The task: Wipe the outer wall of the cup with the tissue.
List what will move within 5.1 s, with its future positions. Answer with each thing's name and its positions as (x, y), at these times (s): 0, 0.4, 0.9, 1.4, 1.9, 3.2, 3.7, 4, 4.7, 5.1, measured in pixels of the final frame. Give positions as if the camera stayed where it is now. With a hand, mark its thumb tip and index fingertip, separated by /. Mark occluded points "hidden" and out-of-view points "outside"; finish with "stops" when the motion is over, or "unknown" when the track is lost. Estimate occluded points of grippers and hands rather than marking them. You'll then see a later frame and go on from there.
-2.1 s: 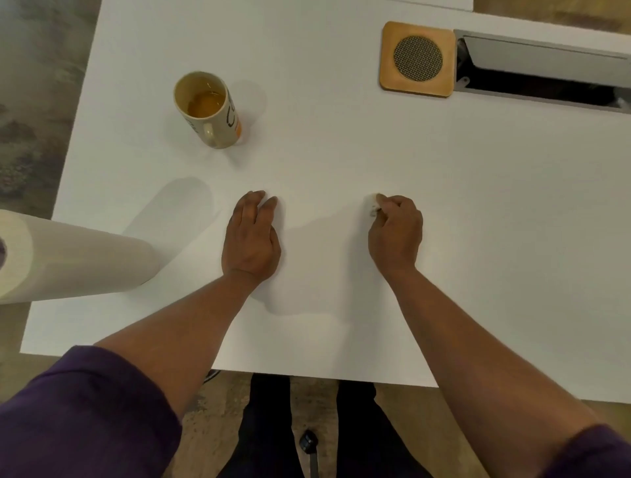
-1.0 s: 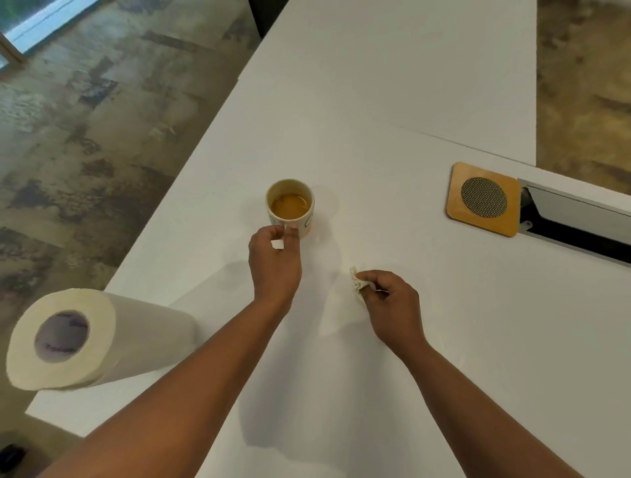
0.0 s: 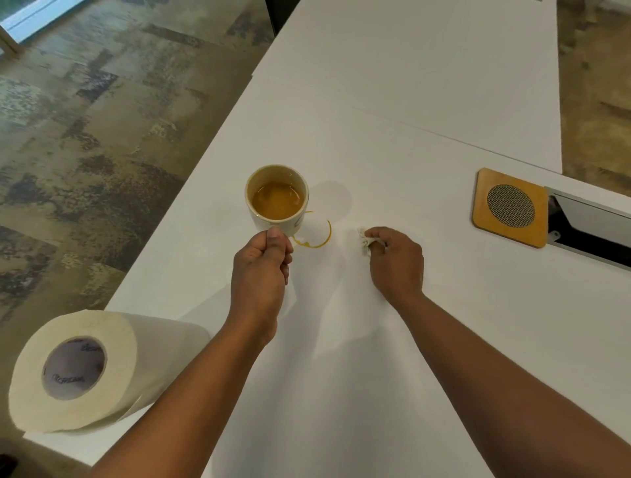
cream mug with black lettering: (277, 199) (262, 208) (256, 201) (254, 206) (252, 207) (261, 209) (254, 202) stops
crumpled white tissue: (367, 241) (336, 206) (305, 234) (329, 211) (331, 202) (336, 231) (324, 209) (302, 205) (293, 225) (307, 252)
left hand: (275, 227)/(295, 247) (257, 238)/(280, 258) (252, 232)/(276, 248) (250, 237)/(275, 254) (248, 239)/(272, 256) (256, 242)/(281, 258) (251, 236)/(276, 254) (249, 236)/(273, 252) stops
right hand: (380, 245)/(367, 233) (350, 211)/(337, 204) (312, 240)/(301, 229) (330, 217)/(328, 203) (333, 207)/(323, 196) (337, 236)/(338, 233) (328, 214)/(327, 212) (310, 207)/(307, 207) (301, 230)/(299, 227) (314, 253)/(311, 253)

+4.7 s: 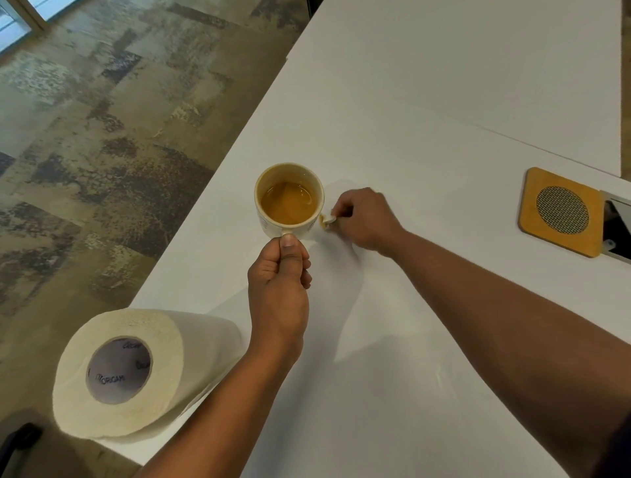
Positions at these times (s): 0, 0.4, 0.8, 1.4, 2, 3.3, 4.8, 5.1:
cream mug with black lettering: (289, 200) (292, 199) (299, 200) (333, 205) (339, 206) (350, 217) (357, 227) (346, 222)
crumpled white tissue: (327, 221) (342, 250) (338, 253) (362, 226) (357, 239) hidden hidden (381, 233)
left hand: (286, 235)/(313, 254) (288, 236)/(313, 256) (292, 235)/(316, 257) (311, 230)/(337, 264) (318, 231)/(347, 255) (320, 243)/(354, 293) (326, 251)/(360, 299) (316, 251)/(349, 296)
right hand: (336, 227)/(334, 223) (349, 251)/(347, 251) (346, 256)/(347, 256) (357, 228)/(356, 215) (348, 244)/(349, 227) (369, 229)/(365, 212) (364, 225)/(359, 213) (380, 248)/(375, 230)

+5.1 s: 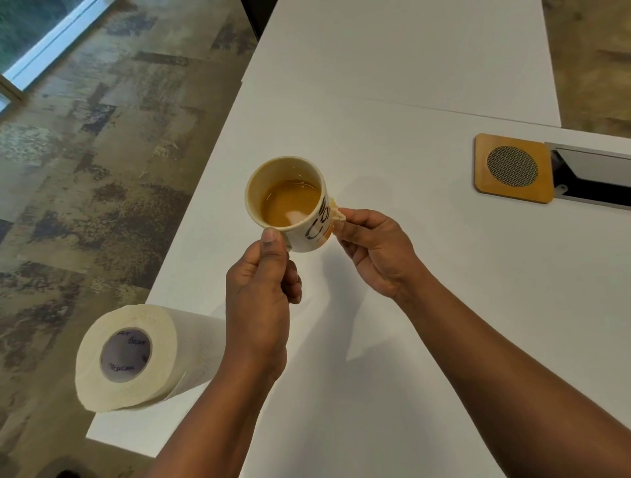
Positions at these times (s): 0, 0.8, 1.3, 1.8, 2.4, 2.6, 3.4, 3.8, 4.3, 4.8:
cream mug with black lettering: (290, 203) (299, 200) (290, 211) (272, 202) (288, 216) (289, 217) (296, 204) (299, 202) (302, 193) (302, 200)
crumpled white tissue: (336, 213) hidden hidden (304, 248) hidden hidden hidden (338, 275) (408, 286) (416, 285)
left hand: (271, 232)/(303, 263) (282, 227)/(313, 263) (269, 237)/(299, 271) (255, 227)/(288, 257) (270, 239)/(296, 273) (267, 242)/(300, 276) (283, 230)/(323, 248) (291, 227)/(321, 252) (297, 214)/(314, 233) (296, 218)/(313, 234)
right hand: (337, 225)/(331, 212) (306, 245)/(300, 221) (331, 214)/(326, 202) (312, 253)/(307, 238) (301, 223)/(290, 217) (317, 219)/(308, 212) (292, 264)/(287, 254) (342, 283)/(340, 275) (420, 300)/(416, 287) (428, 299)/(423, 285)

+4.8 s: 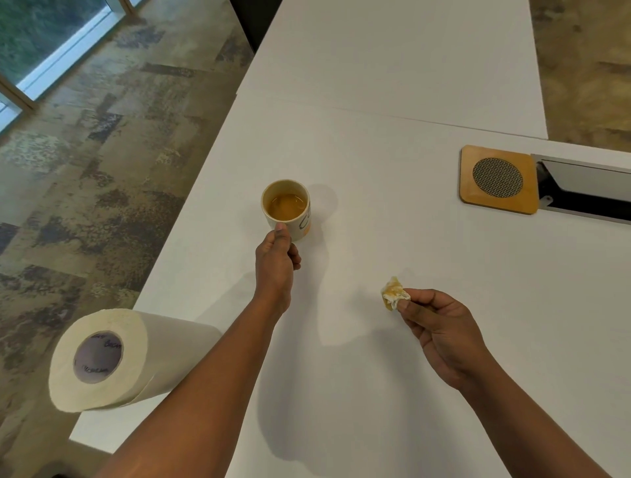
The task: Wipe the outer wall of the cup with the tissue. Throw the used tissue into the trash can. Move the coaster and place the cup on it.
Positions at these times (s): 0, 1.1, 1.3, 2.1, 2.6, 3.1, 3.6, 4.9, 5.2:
crumpled white tissue: (394, 294) (274, 393) (225, 456) hidden hidden hidden hidden hidden hidden
square wooden coaster with mesh center: (498, 178) (498, 178) (498, 178) (498, 178) (498, 178) (498, 178) (498, 178) (471, 255) (455, 313)
left hand: (280, 227)/(296, 243) (286, 402)/(272, 379) (230, 461)/(218, 447) outside (249, 411)/(245, 384) (369, 319)/(378, 287) (462, 230)/(454, 206) (433, 285)/(432, 276) (408, 345)/(411, 329)
right hand: (405, 308)/(402, 294) (283, 406)/(276, 394) (258, 428)/(242, 431) (254, 414)/(238, 428) (273, 415)/(242, 416) (439, 312)/(430, 283) (512, 242)/(527, 219) (516, 313)/(520, 287) (499, 373)/(514, 355)

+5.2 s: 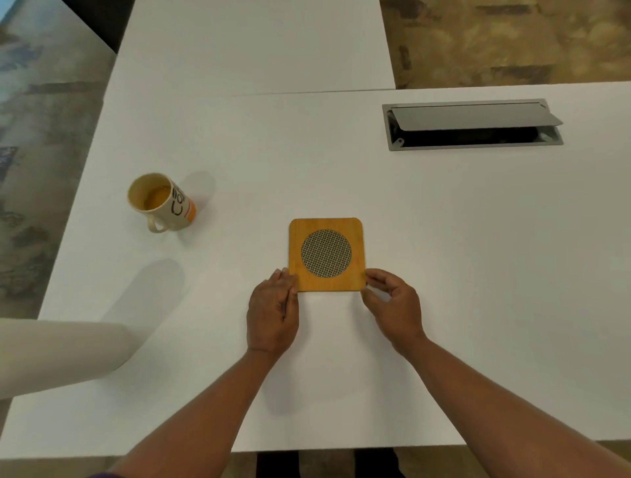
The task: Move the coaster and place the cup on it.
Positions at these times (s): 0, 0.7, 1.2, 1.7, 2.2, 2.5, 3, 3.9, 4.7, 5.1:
cream mug with black lettering: (162, 203) (162, 203) (162, 203) (162, 203) (162, 203) (162, 203) (162, 203) (163, 198) (311, 235) (325, 257)
square wooden coaster with mesh center: (326, 254) (324, 268) stops
left hand: (291, 291)/(295, 278) (293, 308)/(292, 282) (295, 307)/(293, 282) (293, 307)/(292, 282) (294, 308)/(291, 282) (295, 304)/(293, 284) (166, 232)/(155, 228) (97, 202)/(139, 189) (246, 222)/(289, 229) (271, 237)/(308, 247)
right hand: (361, 292)/(366, 274) (349, 306)/(355, 280) (350, 304)/(353, 279) (350, 304)/(351, 280) (349, 304)/(352, 281) (353, 295)/(348, 285) (253, 252)/(253, 232) (167, 220)/(169, 184) (316, 258)/(319, 213) (331, 278)/(335, 237)

